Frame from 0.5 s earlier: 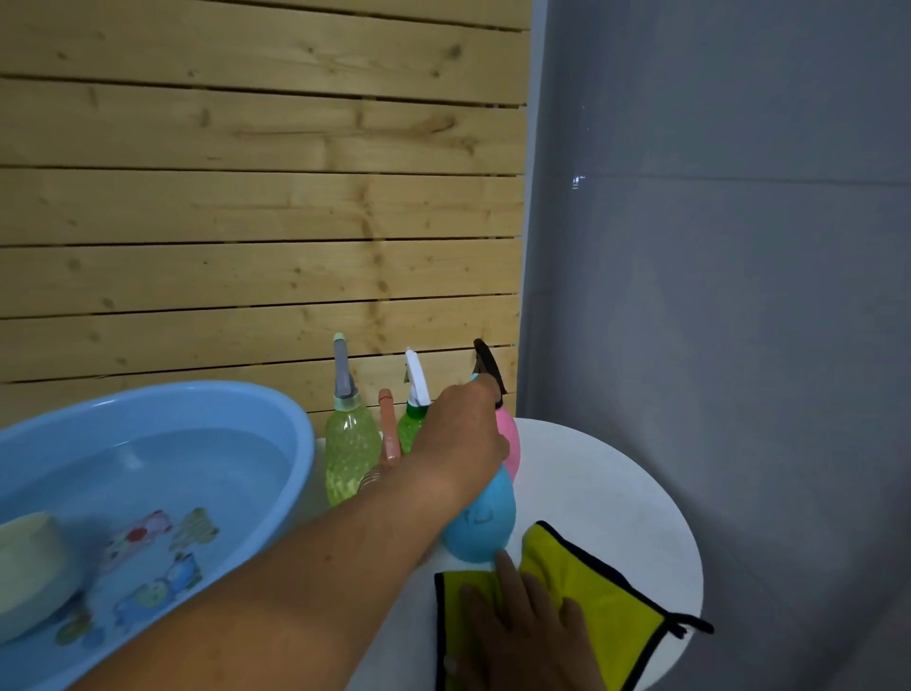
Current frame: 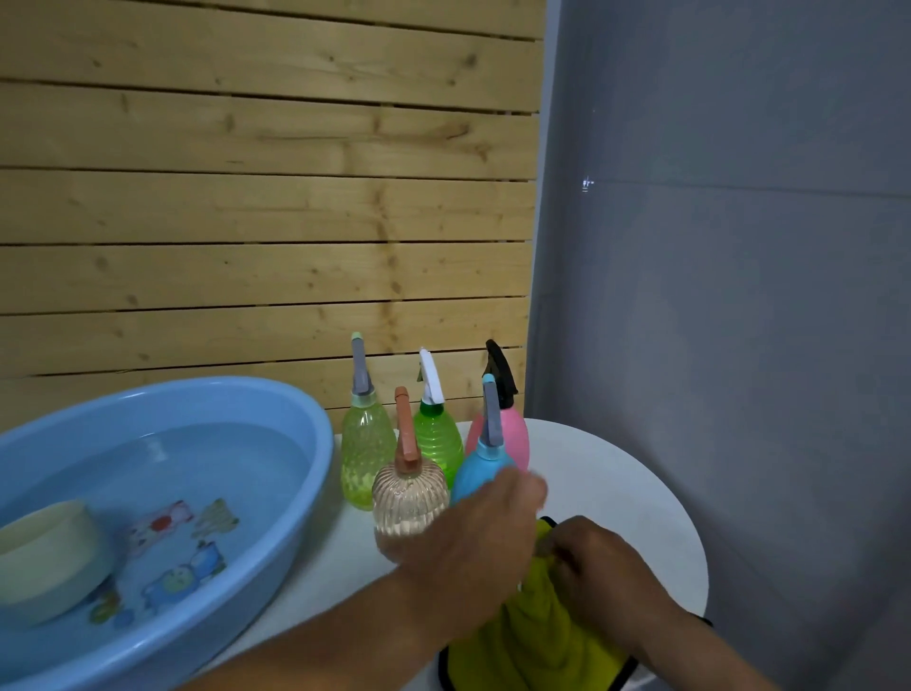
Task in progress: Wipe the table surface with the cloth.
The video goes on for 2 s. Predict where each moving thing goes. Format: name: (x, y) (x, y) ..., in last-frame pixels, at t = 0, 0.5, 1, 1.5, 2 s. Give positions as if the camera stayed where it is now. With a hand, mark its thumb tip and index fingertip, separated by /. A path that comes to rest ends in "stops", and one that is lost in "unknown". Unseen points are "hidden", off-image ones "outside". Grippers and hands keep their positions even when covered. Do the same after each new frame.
yellow cloth with black trim: (538, 630) (512, 622) (411, 672) (402, 676) (405, 662)
left hand: (523, 510)/(535, 505) (471, 673)/(452, 564) (363, 687)/(364, 582) outside/(394, 607) (390, 670)/(406, 561)
right hand: (553, 551)/(529, 542) (554, 589)/(581, 552) outside/(457, 625) (429, 676)/(434, 589) (443, 616)/(462, 618)

